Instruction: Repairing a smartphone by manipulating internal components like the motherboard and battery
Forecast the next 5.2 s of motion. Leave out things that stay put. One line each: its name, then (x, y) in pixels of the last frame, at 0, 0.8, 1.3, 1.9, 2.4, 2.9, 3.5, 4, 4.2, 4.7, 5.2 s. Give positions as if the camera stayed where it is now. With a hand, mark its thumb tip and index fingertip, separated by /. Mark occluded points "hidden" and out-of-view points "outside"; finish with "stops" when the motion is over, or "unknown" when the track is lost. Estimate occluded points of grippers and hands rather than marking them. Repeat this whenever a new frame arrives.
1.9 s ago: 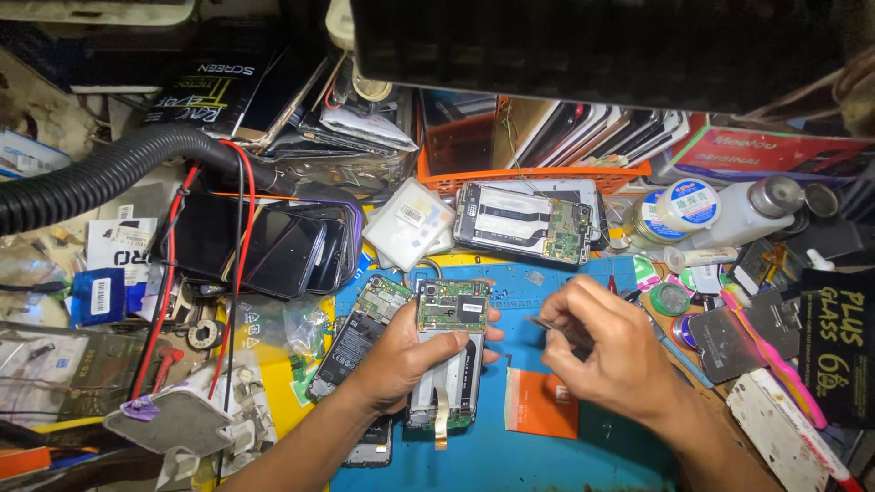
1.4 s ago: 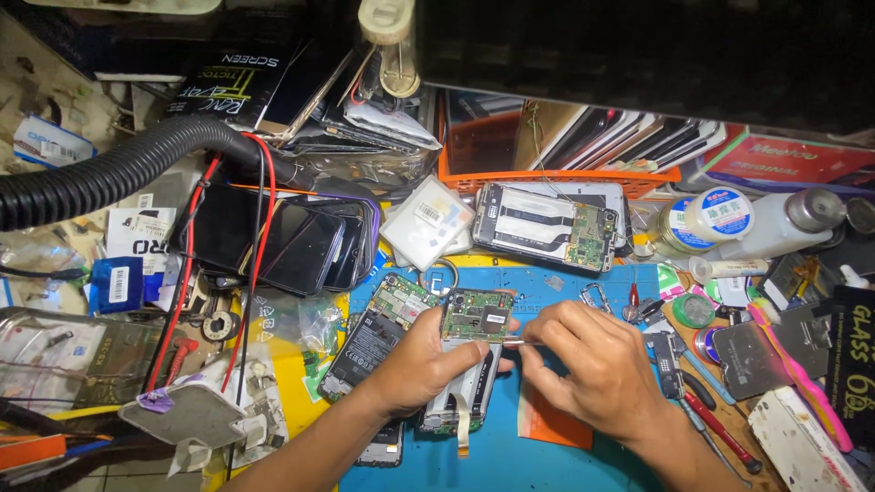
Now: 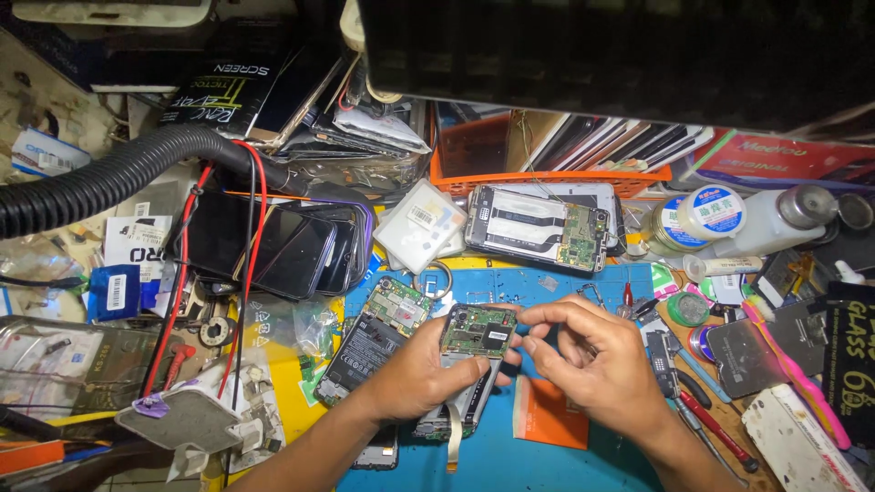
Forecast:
opened smartphone frame with flex cable: (465, 372) (464, 380) (467, 390) (458, 363) (460, 361) (462, 366) (461, 367) (462, 366) (463, 365) (463, 359) (457, 353)
green phone motherboard: (480, 332) (482, 341) (485, 350) (468, 313) (468, 312) (470, 316) (473, 316) (474, 316) (473, 315) (466, 307) (460, 304)
metal tweezers: (569, 353) (569, 362) (562, 350) (554, 337) (486, 354) (479, 361) (487, 358) (487, 355) (486, 356) (518, 356) (524, 350)
left hand: (496, 357)/(517, 331) (495, 370)/(520, 322) (499, 379)/(520, 351) (482, 340)/(500, 298) (433, 290)/(490, 273) (437, 294)/(494, 275) (441, 296)/(497, 278) (442, 301)/(495, 277) (441, 299)/(498, 276) (429, 287)/(490, 273) (417, 280)/(488, 268)
right hand: (535, 339)/(523, 320) (537, 349)/(538, 321) (506, 362)/(517, 349) (542, 342)/(532, 323) (478, 365)/(488, 356) (471, 367)/(477, 359) (481, 364)/(486, 359) (475, 365)/(487, 355) (473, 363)/(485, 354) (499, 355)/(508, 343) (508, 353)/(503, 332)

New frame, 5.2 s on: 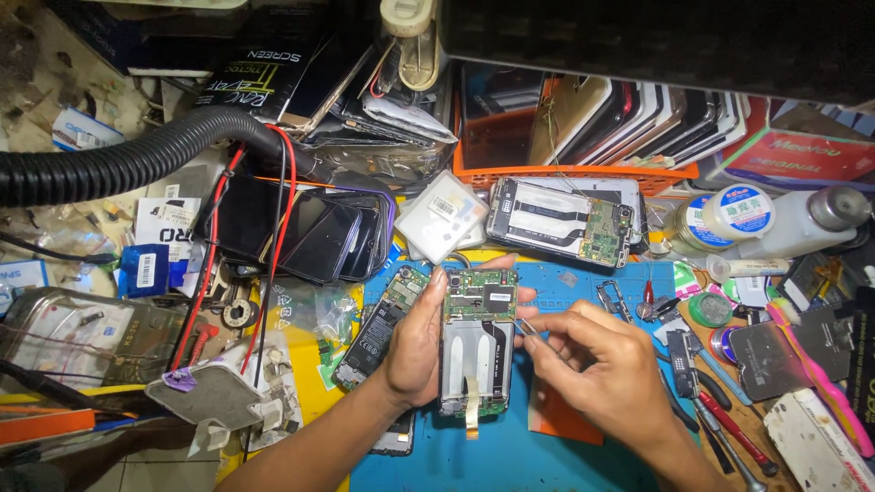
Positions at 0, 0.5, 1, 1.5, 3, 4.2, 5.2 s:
opened smartphone frame with flex cable: (477, 343) (482, 351) (483, 366) (483, 366) (484, 394) (483, 400) (448, 275)
green phone motherboard: (481, 295) (490, 305) (502, 324) (501, 323) (518, 364) (519, 370) (500, 311)
metal tweezers: (544, 343) (559, 333) (573, 325) (574, 326) (597, 358) (575, 347) (581, 342)
left hand: (439, 269)/(510, 261) (455, 280)/(522, 272) (474, 292)/(540, 293) (471, 288)/(540, 296) (500, 325)/(558, 354) (505, 329)/(562, 359) (470, 299)/(487, 262)
right hand: (528, 346)/(523, 324) (541, 335)/(540, 323) (566, 321)/(559, 312) (564, 321)/(563, 315) (583, 366)/(562, 353) (591, 355)/(583, 345) (541, 300)/(535, 293)

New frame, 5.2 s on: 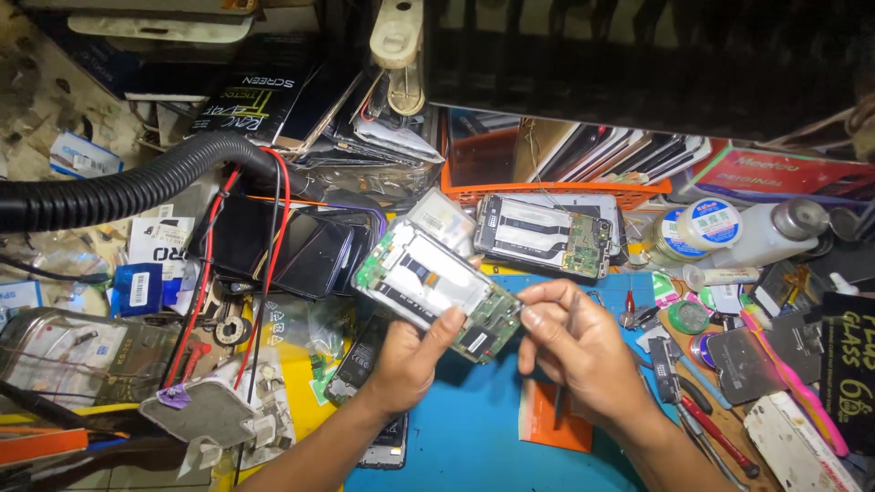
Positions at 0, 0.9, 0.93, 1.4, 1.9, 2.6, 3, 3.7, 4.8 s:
green phone motherboard: (488, 325) (470, 334) (470, 335) (466, 329) (471, 331) (474, 330) (478, 333) (477, 330) (477, 314)
metal tweezers: (566, 353) (555, 352) (552, 352) (540, 359) (544, 355) (534, 343) (534, 346) (530, 340) (522, 363)
left hand: (459, 314)/(475, 278) (450, 298)/(458, 263) (449, 299)/(457, 262) (443, 292)/(451, 256) (449, 295)/(458, 258) (456, 304)/(462, 263) (463, 312)/(472, 286) (460, 304)/(471, 281) (445, 299)/(450, 251)
right hand: (527, 313)/(521, 307) (532, 346)/(538, 344) (530, 347)/(535, 346) (518, 356)/(519, 349) (518, 351)/(514, 337) (524, 341)/(518, 336) (524, 342)/(515, 342) (517, 340)/(514, 339) (495, 361)/(498, 353)

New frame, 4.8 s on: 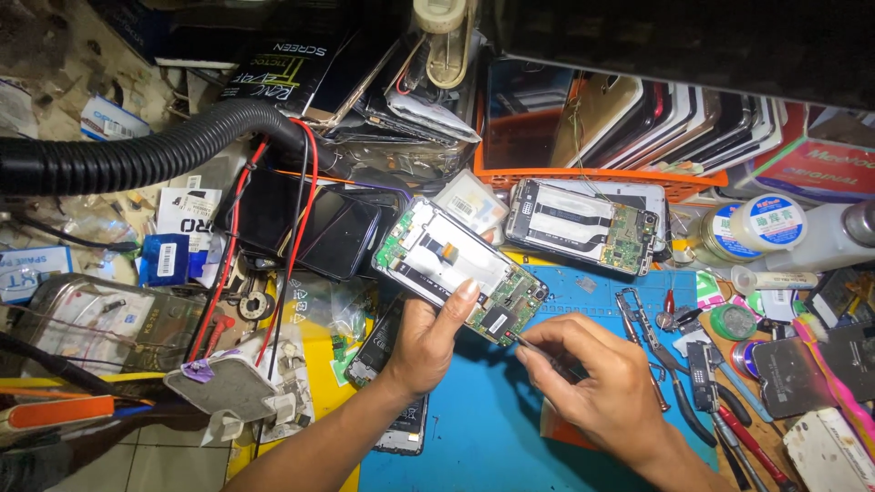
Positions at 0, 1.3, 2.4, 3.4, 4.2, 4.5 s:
left hand: (474, 287)/(481, 237) (477, 285)/(466, 231) (476, 293)/(474, 253) (469, 293)/(458, 254) (467, 287)/(467, 245) (468, 287)/(469, 248)
right hand: (522, 355)/(526, 347) (529, 345)/(536, 343) (524, 342)/(526, 335) (524, 336)/(529, 335) (533, 337)/(538, 336) (534, 339)/(538, 337)

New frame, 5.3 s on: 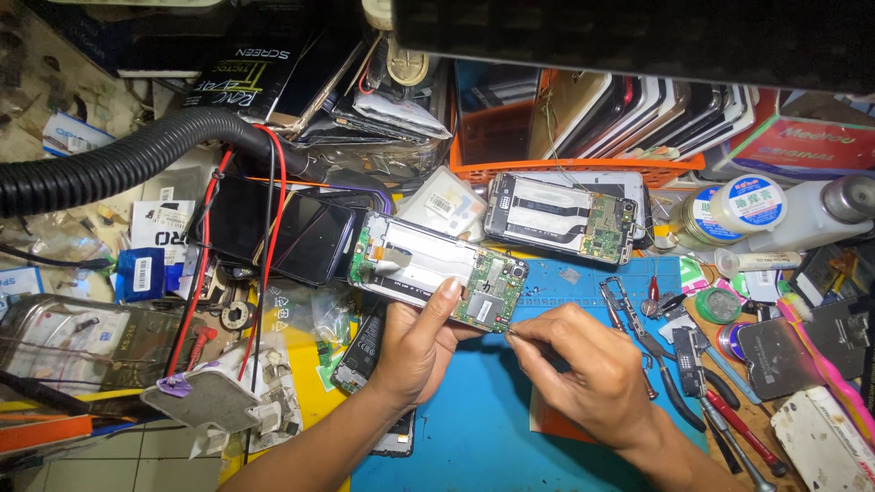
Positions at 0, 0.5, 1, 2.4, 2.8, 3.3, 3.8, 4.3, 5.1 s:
opened smartphone frame with flex cable: (436, 272) (424, 265) (472, 295) (475, 325) (465, 312) (469, 321) (474, 323) (471, 323) (476, 330)
green phone motherboard: (494, 291) (481, 276) (538, 282) (485, 273) (463, 261) (475, 270) (479, 274) (475, 272) (488, 282)
metal tweezers: (544, 350) (564, 332) (603, 380) (597, 289) (571, 319) (482, 327) (495, 316) (480, 317) (488, 321)
left hand: (454, 286)/(456, 243) (439, 278)/(435, 236) (513, 348)/(536, 314) (435, 272)/(518, 279) (412, 266)/(492, 257) (440, 276)/(516, 286) (441, 277)/(514, 269) (436, 276)/(516, 277) (450, 281)/(522, 290)
right hand: (514, 338)/(517, 334) (535, 318)/(539, 317) (565, 311)/(558, 289) (596, 297)/(582, 273) (566, 335)/(567, 305) (489, 328)/(491, 331) (485, 329)/(501, 330) (475, 330)/(497, 328) (483, 332)/(503, 335)

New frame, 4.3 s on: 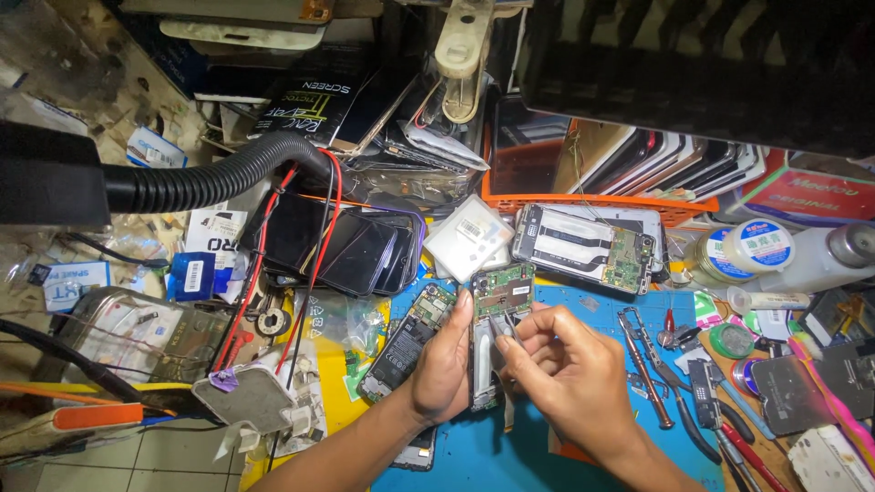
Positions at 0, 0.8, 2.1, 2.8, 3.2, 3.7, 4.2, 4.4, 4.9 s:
opened smartphone frame with flex cable: (498, 339) (501, 346) (501, 344) (504, 369) (514, 379) (506, 374) (506, 368) stops
green phone motherboard: (503, 291) (515, 301) (508, 297) (525, 323) (538, 333) (529, 327) (526, 324) stops
metal tweezers: (507, 333) (515, 337) (509, 345) (555, 349) (577, 353) (564, 351) (572, 368) (574, 374) (593, 360)
left hand: (467, 293)/(541, 298) (479, 298)/(546, 311) (472, 294)/(538, 301) (501, 319)/(544, 304) (513, 328)/(562, 352) (501, 325)/(532, 309) (496, 311)/(549, 311) (501, 313)/(550, 309) (495, 315)/(546, 317)
right hand: (502, 345)/(522, 345) (511, 347)/(529, 350) (502, 350)/(519, 352) (518, 336)/(524, 308) (531, 340)/(541, 326) (522, 332)/(527, 312) (513, 350)/(527, 297) (519, 346)/(529, 300) (525, 349)/(555, 284)

